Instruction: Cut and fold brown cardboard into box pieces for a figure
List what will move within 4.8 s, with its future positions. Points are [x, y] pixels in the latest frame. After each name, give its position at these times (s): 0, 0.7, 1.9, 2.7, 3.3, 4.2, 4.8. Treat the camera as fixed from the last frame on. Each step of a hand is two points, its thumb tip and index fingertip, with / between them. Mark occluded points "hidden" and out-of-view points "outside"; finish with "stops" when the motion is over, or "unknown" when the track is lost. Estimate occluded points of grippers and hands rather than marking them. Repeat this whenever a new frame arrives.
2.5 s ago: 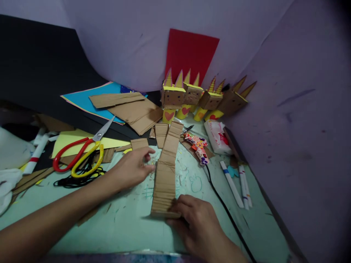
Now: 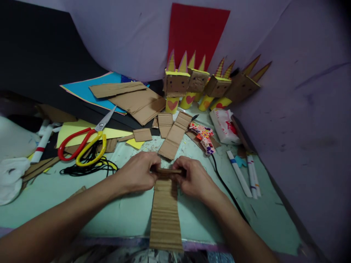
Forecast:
long ribbed cardboard strip: [166, 205] [165, 206] [167, 194] [168, 188] [166, 181] [174, 173] [172, 180]
left hand: [154, 173]/[155, 176] [156, 176]/[162, 178] [157, 180]/[159, 184] [165, 205]/[176, 181] [168, 183]/[179, 168] [163, 177]/[178, 161] [168, 190]/[179, 167]
right hand: [177, 178]/[173, 176] [179, 179]/[172, 181] [170, 201]/[175, 208] [166, 199]/[171, 196] [164, 205]/[174, 164] [176, 193]/[173, 157] [173, 178]/[169, 180]

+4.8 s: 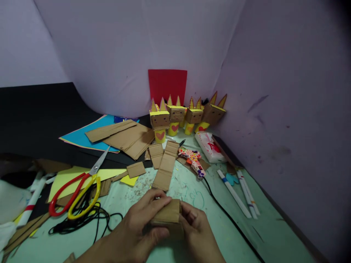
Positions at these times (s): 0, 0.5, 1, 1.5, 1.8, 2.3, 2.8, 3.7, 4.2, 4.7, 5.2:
long ribbed cardboard strip: [168, 216] [167, 217] [154, 209] [157, 218] [160, 218] [153, 235] [150, 261] outside stops
short creased cardboard piece: [156, 155] [156, 155] [156, 155] [150, 150] [172, 163] [175, 227] [163, 224] [161, 229] [160, 228] [163, 223] [163, 223]
left hand: [164, 230]/[172, 200] [161, 228]/[170, 201] [155, 213]/[161, 193] [161, 227]/[168, 205] [161, 211]/[164, 192] [146, 226]/[162, 206] [148, 248]/[159, 193] [150, 253]/[161, 193] [153, 257]/[164, 193] [153, 257]/[162, 199] [153, 253]/[164, 199]
right hand: [168, 214]/[165, 217] [169, 211]/[167, 211] [167, 152]/[159, 145] [154, 138]/[152, 136] [183, 146]/[181, 146] [178, 192]/[179, 195] [166, 197]/[165, 194] [167, 199]/[164, 200] [166, 198]/[163, 197] [170, 203]/[175, 194] [168, 213]/[178, 202]

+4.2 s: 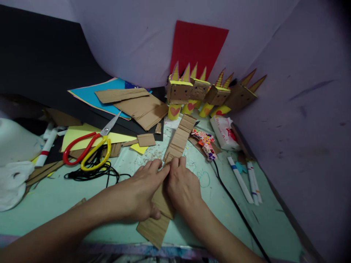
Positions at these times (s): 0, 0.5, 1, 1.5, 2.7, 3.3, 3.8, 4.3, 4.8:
long ribbed cardboard strip: [155, 224] [155, 224] [155, 224] [155, 224] [173, 183] [171, 198] [171, 199] [169, 203] [165, 204]
short creased cardboard piece: [164, 194] [168, 190] [168, 190] [166, 188] [148, 161] [138, 142] stops
left hand: [158, 214]/[173, 166] [158, 214]/[170, 170] [159, 211]/[173, 170] [163, 176]/[169, 161] [147, 140]/[143, 138] [167, 171]/[172, 168] [161, 171]/[164, 174] [158, 177]/[165, 178] [155, 179]/[160, 183]
right hand: [173, 170]/[170, 169] [178, 175]/[184, 168] [174, 183]/[185, 176] [179, 183]/[187, 170] [184, 154]/[187, 156] [179, 173]/[177, 165] [181, 174]/[176, 171] [185, 178]/[176, 177] [181, 186]/[175, 183]

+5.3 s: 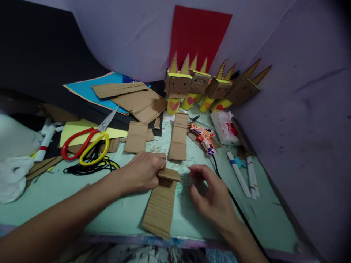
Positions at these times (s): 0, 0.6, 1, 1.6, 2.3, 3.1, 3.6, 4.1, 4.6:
long ribbed cardboard strip: [162, 200] [164, 191] [167, 185] [166, 179] [167, 181] [172, 178] [171, 179] stops
left hand: [152, 173]/[156, 177] [154, 172]/[157, 176] [157, 171]/[159, 179] [156, 165]/[165, 170] [159, 170]/[172, 170] [166, 178]/[172, 171] [165, 181]/[169, 172] [164, 177]/[155, 185] [163, 179]/[153, 186]
right hand: [192, 188]/[185, 175] [175, 209]/[168, 203] [170, 192]/[180, 182] [176, 176]/[171, 162] [171, 185]/[172, 167] [171, 186]/[174, 166] [171, 186]/[174, 171] [171, 186]/[174, 171] [174, 182]/[173, 175]

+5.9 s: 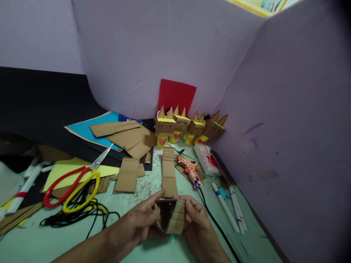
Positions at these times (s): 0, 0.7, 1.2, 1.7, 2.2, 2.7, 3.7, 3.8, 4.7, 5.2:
long ribbed cardboard strip: [170, 216] [164, 222] [146, 211] [151, 205] [157, 192] [161, 202] stops
medium creased cardboard strip: [169, 172] [169, 172] [168, 172] [170, 174] [155, 220] [159, 232] [159, 232] [159, 232] [159, 235] [161, 228]
left hand: [161, 206]/[166, 191] [161, 219]/[169, 204] [151, 182]/[150, 183] [148, 179]/[145, 184] [148, 180]/[142, 200] [150, 199]/[160, 190] [162, 206]/[160, 185] [161, 206]/[161, 187] [160, 208]/[160, 186] [160, 208]/[162, 188]
right hand: [189, 200]/[180, 201] [178, 213]/[174, 210] [169, 177]/[175, 169] [169, 175]/[168, 175] [168, 208]/[163, 205] [183, 197]/[168, 190] [161, 225]/[169, 190] [161, 226]/[168, 191] [172, 244]/[161, 240] [177, 233]/[166, 233]

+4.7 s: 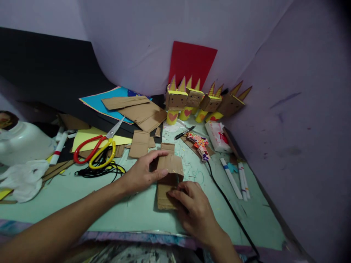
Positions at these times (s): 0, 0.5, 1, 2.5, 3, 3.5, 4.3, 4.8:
long ribbed cardboard strip: [170, 167] [170, 166] [171, 167] [176, 165] [178, 165] [178, 164] [175, 163] [174, 165]
medium creased cardboard strip: [167, 191] [168, 186] [167, 182] [170, 178] [170, 178] [172, 178] stops
left hand: [168, 170]/[169, 154] [168, 170]/[170, 156] [169, 170]/[170, 156] [167, 174]/[173, 162] [166, 175]/[171, 163] [169, 175]/[172, 166] stops
right hand: [178, 198]/[169, 194] [183, 190]/[173, 188] [173, 185]/[169, 190] [179, 174]/[176, 177] [181, 172]/[177, 175] [180, 171]/[176, 173] [190, 177]/[186, 170] [182, 183]/[177, 180]

